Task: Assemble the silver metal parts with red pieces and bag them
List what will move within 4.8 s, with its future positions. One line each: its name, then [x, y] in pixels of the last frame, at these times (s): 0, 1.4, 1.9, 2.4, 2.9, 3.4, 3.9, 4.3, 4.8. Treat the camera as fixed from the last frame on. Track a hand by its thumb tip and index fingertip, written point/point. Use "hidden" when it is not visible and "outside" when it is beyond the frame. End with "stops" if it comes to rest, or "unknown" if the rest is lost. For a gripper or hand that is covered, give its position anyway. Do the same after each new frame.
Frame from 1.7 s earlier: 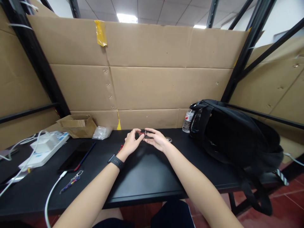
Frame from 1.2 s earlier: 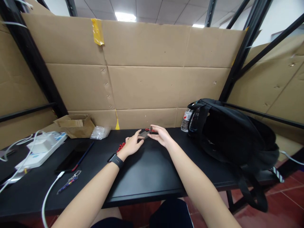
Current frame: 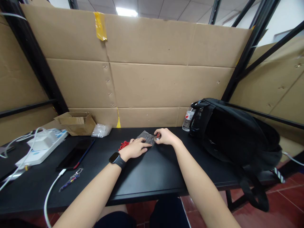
small clear plastic bag: [146, 137] [149, 142] [150, 142] [147, 139] [147, 137] [145, 137] [146, 139] [146, 138] [123, 131]
silver metal part with red piece fitted: [157, 136] [149, 136] hidden hidden hidden hidden hidden hidden hidden
left hand: [147, 149]/[152, 146] [145, 152]/[151, 151] [145, 142]/[145, 142] [143, 139]/[142, 142] [143, 139]/[145, 137] [145, 141]/[144, 137] [140, 139]/[141, 136] [149, 145]/[150, 142] [127, 131]/[126, 132]
right hand: [157, 143]/[154, 136] [150, 139]/[151, 133] [155, 143]/[153, 139] [154, 138]/[154, 141] [152, 136]/[148, 131] [150, 138]/[148, 138] [151, 137]/[149, 133] [151, 136]/[149, 133] [158, 132]/[157, 130]

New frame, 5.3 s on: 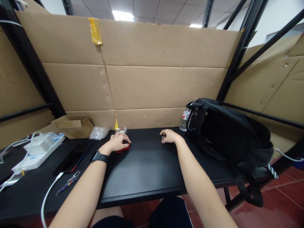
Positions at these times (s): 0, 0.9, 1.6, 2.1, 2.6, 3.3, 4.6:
round silver metal part: [163, 137] [165, 139] [165, 139] [162, 135] [145, 133] [142, 132] [145, 142]
small red piece: hidden hidden [134, 148] [138, 138] [139, 134] [139, 133] [144, 140]
left hand: [128, 144]/[131, 143] [129, 142]/[130, 142] [133, 147]/[134, 147] [137, 137]/[137, 138] [139, 133]/[139, 134] [139, 133]/[140, 133] [143, 149]/[145, 143]
right hand: [163, 143]/[160, 136] [165, 143]/[161, 136] [165, 143]/[163, 135] [161, 139]/[159, 134] [143, 139]/[143, 130] [139, 137]/[143, 134] [148, 148]/[143, 140]

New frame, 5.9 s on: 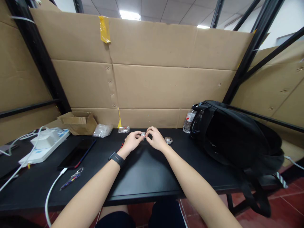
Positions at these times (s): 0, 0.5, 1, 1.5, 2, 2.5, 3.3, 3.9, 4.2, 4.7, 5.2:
round silver metal part: [143, 135] [143, 140] [151, 143] stops
round silver metal part: [168, 141] [168, 141] [168, 140] [168, 140] [166, 137] [147, 132] [145, 131] [144, 132] [143, 131] [145, 133] [144, 136]
small red piece: [145, 135] [147, 139] [154, 140] [151, 146] stops
small red piece: hidden hidden hidden [131, 138] [136, 140] [140, 133] [143, 131] [143, 132] [143, 132] [144, 133] [146, 136]
left hand: [146, 136]/[145, 135] [143, 137]/[142, 133] [127, 142]/[127, 141] [129, 139]/[129, 140] [136, 140]/[136, 139] [140, 134]/[141, 134] [142, 132]/[143, 132] [142, 132]/[142, 132] [141, 132]/[142, 132] [143, 133]/[144, 133] [147, 142]/[147, 133]
right hand: [147, 137]/[146, 137] [149, 138]/[149, 139] [155, 138]/[154, 138] [169, 144]/[166, 137] [167, 140]/[164, 134] [146, 137]/[146, 129] [143, 136]/[145, 128] [143, 137]/[146, 132] [144, 135]/[145, 133] [145, 134]/[146, 136] [147, 137]/[147, 139]

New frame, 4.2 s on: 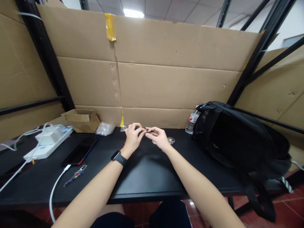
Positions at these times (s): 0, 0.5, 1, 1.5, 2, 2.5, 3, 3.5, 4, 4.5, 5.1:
small clear plastic bag: hidden hidden hidden hidden hidden hidden hidden [99, 125] [144, 133] [146, 134] [149, 133]
round silver metal part: [154, 142] [154, 142] [154, 142] [154, 142] [154, 142] [154, 142] [154, 142] [154, 142] [154, 142] [154, 142] [162, 149]
round silver metal part: [148, 131] [149, 132] [148, 136] [146, 143] [155, 140] [155, 141] [155, 141] [156, 141] [156, 141] [156, 142] [159, 142]
small red piece: [146, 131] [148, 133] [149, 136] [149, 142] hidden hidden hidden hidden hidden hidden hidden
left hand: [145, 131]/[145, 132] [146, 133]/[147, 133] [150, 142]/[150, 133] [147, 148]/[147, 142] [116, 127]/[115, 124] [106, 131]/[104, 126] [102, 129]/[99, 128] [95, 128]/[94, 126] [141, 134]/[142, 135] [148, 143]/[149, 140] [155, 148]/[156, 149]
right hand: [147, 135]/[148, 133] [149, 134]/[149, 135] [150, 137]/[150, 139] [152, 141]/[152, 142] [151, 139]/[151, 141] [154, 139]/[153, 137] [156, 138]/[155, 135] [157, 138]/[156, 135] [158, 140]/[157, 135] [158, 143]/[155, 141] [161, 141]/[160, 141]

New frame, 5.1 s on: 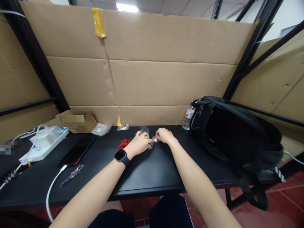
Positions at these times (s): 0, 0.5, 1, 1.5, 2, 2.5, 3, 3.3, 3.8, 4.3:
small clear plastic bag: [145, 130] [145, 130] [144, 132] [143, 132] [143, 133] [146, 135] [148, 135] [150, 135] [149, 138] [149, 139]
round silver metal part: [150, 146] [145, 147] [141, 133] [141, 132] hidden hidden hidden hidden hidden hidden
round silver metal part: [155, 139] [155, 139] [149, 130] [145, 130] [149, 129] [156, 134] [155, 136] [156, 136] [157, 136] [158, 138]
small red piece: [150, 144] [144, 145] [140, 131] hidden hidden hidden hidden hidden hidden hidden
small red piece: hidden hidden hidden hidden hidden [156, 133] [156, 135] [157, 136] [157, 136] [157, 139]
left hand: [151, 145]/[152, 147] [146, 144]/[146, 147] [141, 132]/[141, 132] [141, 129]/[142, 129] [139, 136]/[142, 134] [147, 143]/[148, 143] [147, 145]/[150, 144] [149, 148]/[151, 144] [150, 151]/[152, 146] [149, 150]/[152, 145]
right hand: [158, 138]/[157, 138] [158, 138]/[157, 139] [151, 131]/[151, 132] [144, 129]/[146, 130] [148, 128]/[148, 124] [156, 138]/[152, 132] [155, 143]/[153, 137] [157, 143]/[154, 138] [157, 144]/[155, 138] [157, 147]/[158, 142]

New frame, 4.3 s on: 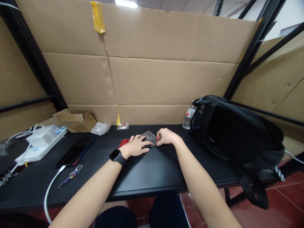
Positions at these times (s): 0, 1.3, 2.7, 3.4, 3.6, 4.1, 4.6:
small clear plastic bag: [150, 138] [149, 141] [148, 137] [148, 138] [147, 135] [136, 127] [135, 127]
round silver metal part: [158, 137] [149, 136] hidden hidden hidden hidden hidden
left hand: [149, 150]/[153, 144] [143, 142]/[147, 137] [147, 141]/[146, 138] [145, 142]/[148, 138] [146, 142]/[150, 138] [139, 131]/[139, 129] [130, 137]/[131, 137]
right hand: [158, 146]/[158, 142] [158, 136]/[155, 133] [155, 139]/[150, 136] [153, 135]/[151, 133] [152, 134]/[152, 132] [159, 132]/[158, 130] [166, 141]/[163, 132]

